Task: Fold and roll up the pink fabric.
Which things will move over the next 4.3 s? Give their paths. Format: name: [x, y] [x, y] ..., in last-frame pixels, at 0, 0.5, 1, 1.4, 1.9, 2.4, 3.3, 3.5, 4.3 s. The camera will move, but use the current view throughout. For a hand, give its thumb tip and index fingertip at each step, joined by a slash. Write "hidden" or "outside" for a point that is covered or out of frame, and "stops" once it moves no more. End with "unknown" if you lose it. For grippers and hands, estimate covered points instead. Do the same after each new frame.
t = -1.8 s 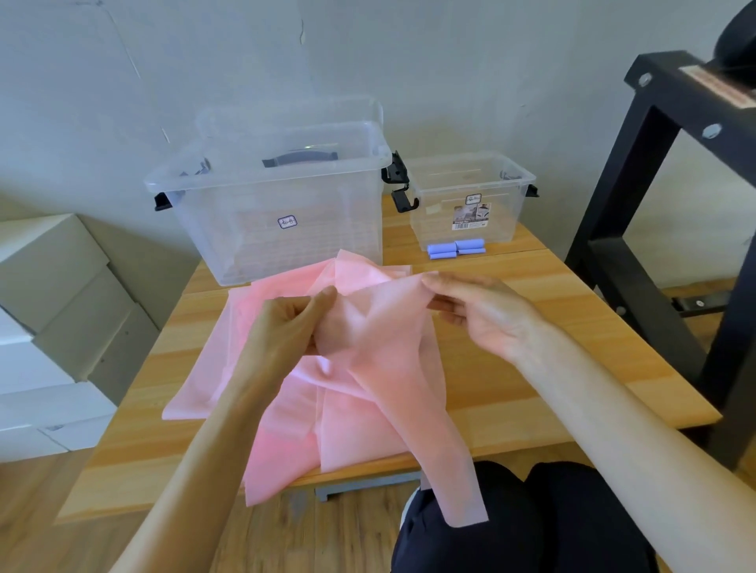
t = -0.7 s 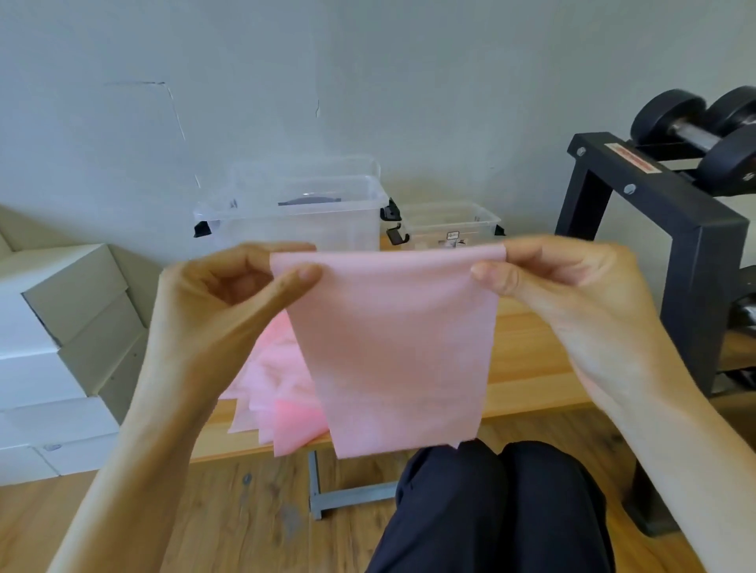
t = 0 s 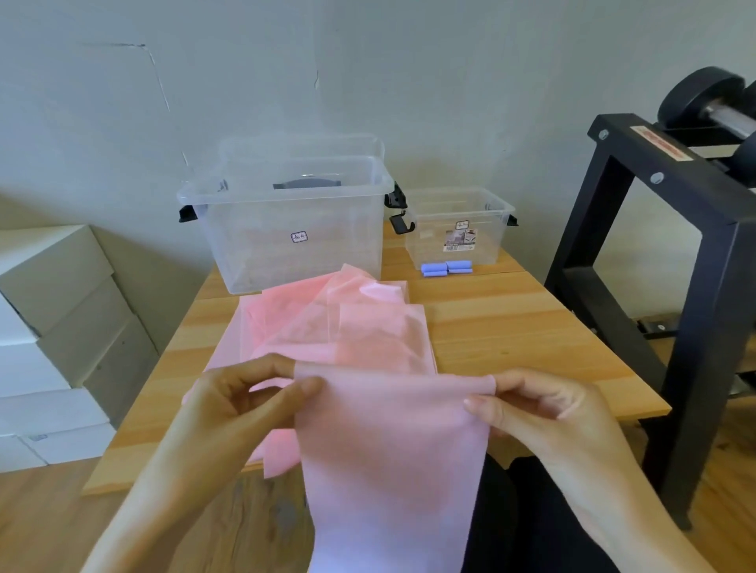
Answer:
long pink fabric strip: [392, 449] [389, 384] [388, 382] [389, 385] [388, 384] [392, 359] [434, 415] [416, 490] [385, 416]
left hand: [333, 381]/[327, 386] [351, 308]/[339, 300] [352, 314]/[344, 309] [350, 320]/[346, 312] [351, 316]/[343, 299] [349, 281]/[346, 284] [321, 304]/[308, 325] [295, 444]/[292, 429] [334, 350]/[336, 360]
right hand: [470, 410]/[465, 398] [428, 313]/[433, 315] [416, 315]/[427, 312] [414, 312]/[424, 303] [415, 318]/[414, 303] [431, 303]/[436, 302] [508, 382]/[520, 354] [528, 499]/[504, 457] [421, 369]/[417, 367]

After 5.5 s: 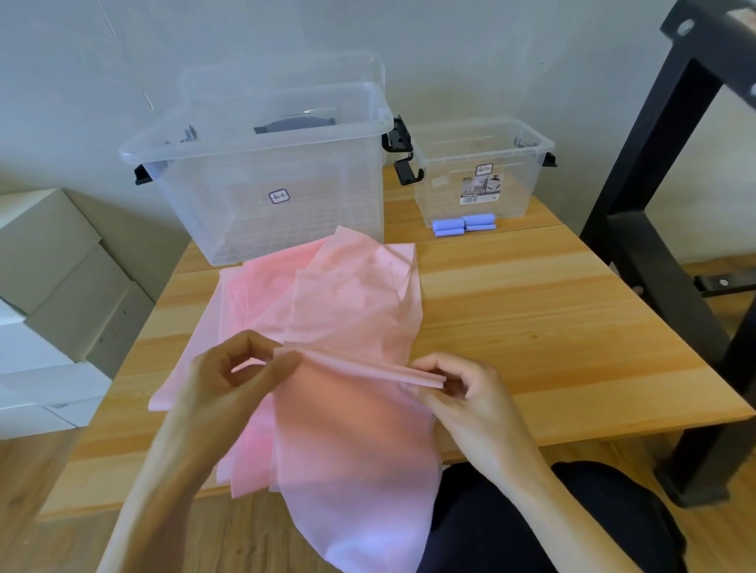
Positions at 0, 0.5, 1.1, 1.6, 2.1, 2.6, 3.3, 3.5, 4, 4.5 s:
long pink fabric strip: [358, 431] [328, 422] [317, 435] [307, 453] [418, 374] [637, 374] [508, 364] [493, 339] [493, 327] [508, 312]
left hand: [296, 355]/[289, 371] [272, 366]/[267, 383] [256, 372]/[245, 388] [224, 378]/[214, 395] [300, 135]/[243, 29] [524, 80]/[491, 84] [441, 261]/[459, 263] [434, 250]/[451, 242] [434, 257]/[438, 244] [483, 351]/[492, 336]
right hand: [403, 382]/[398, 388] [372, 382]/[373, 379] [359, 395]/[362, 383] [383, 395]/[382, 385] [558, 214]/[584, 114] outside [538, 275]/[543, 278] [524, 254]/[519, 252] [526, 254]/[524, 237] [570, 398]/[563, 393]

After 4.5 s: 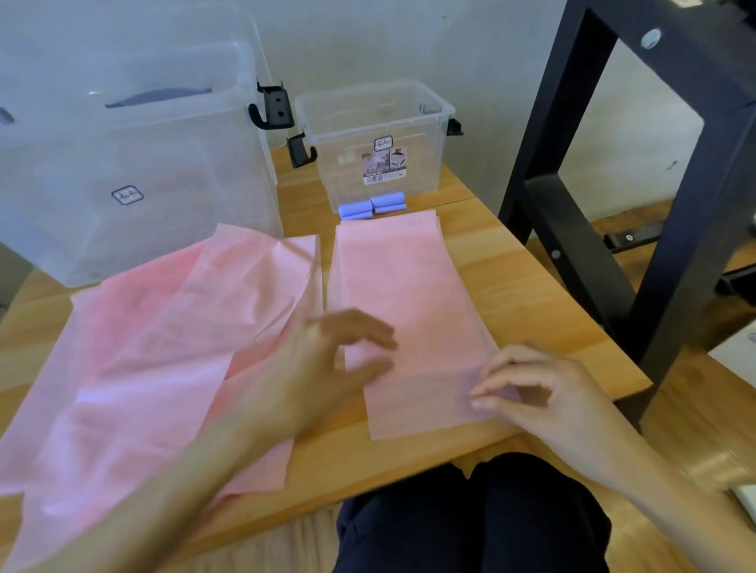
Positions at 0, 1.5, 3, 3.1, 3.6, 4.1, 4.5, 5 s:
long pink fabric strip: [408, 317] [400, 326] [402, 331] [402, 332] [404, 329] stops
left hand: [385, 364]/[393, 345] [372, 422]/[384, 432] [376, 435]/[382, 443] [375, 436]/[372, 445] [368, 442]/[387, 437] [367, 428]/[370, 440] [357, 435]/[373, 438] [356, 419]/[362, 425]
right hand: [476, 410]/[470, 403] [466, 420]/[467, 422] [472, 425]/[474, 430] [470, 425]/[478, 432] [469, 425]/[481, 433] [465, 420]/[480, 432] [461, 427]/[482, 429] [462, 406]/[481, 411]

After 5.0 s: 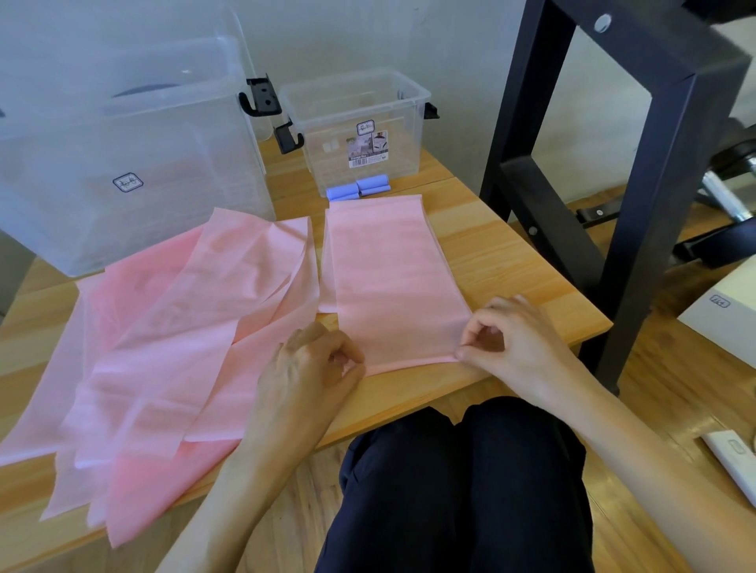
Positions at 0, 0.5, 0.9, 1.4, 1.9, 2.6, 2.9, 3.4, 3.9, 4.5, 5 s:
left hand: [356, 364]/[362, 367] [356, 365]/[364, 370] [359, 374]/[361, 373] [351, 376]/[362, 373] [351, 374]/[356, 385] [350, 377]/[359, 379] [353, 376]/[359, 379] [359, 374]/[358, 377] [348, 359]/[362, 361] [358, 352]/[354, 350] [355, 344]/[351, 344]
right hand: [449, 348]/[465, 349] [459, 345]/[463, 352] [458, 360]/[462, 356] [453, 358]/[464, 357] [455, 361]/[462, 365] [451, 360]/[465, 357] [454, 362]/[458, 360] [455, 360]/[461, 353] [456, 348]/[458, 344] [451, 337]/[457, 335] [449, 329]/[454, 330]

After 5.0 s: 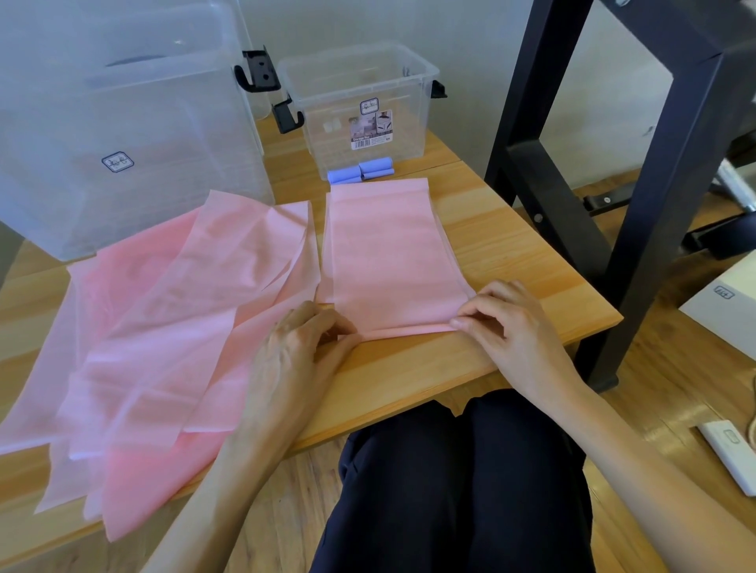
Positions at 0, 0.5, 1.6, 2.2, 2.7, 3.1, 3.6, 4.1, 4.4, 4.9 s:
left hand: [355, 336]/[352, 335] [352, 329]/[346, 334] [349, 294]/[354, 304] [382, 282]/[395, 280] [376, 241]/[386, 237] [373, 228]/[383, 222] [384, 237]/[389, 227] [383, 242]/[385, 235] stops
right hand: [452, 321]/[457, 322] [451, 318]/[456, 315] [459, 298]/[455, 310] [463, 285]/[455, 299] [444, 267]/[438, 229] [423, 237]/[418, 228] [417, 239]/[410, 234] [407, 249]/[407, 220] [411, 246]/[404, 240] [412, 244]/[406, 240]

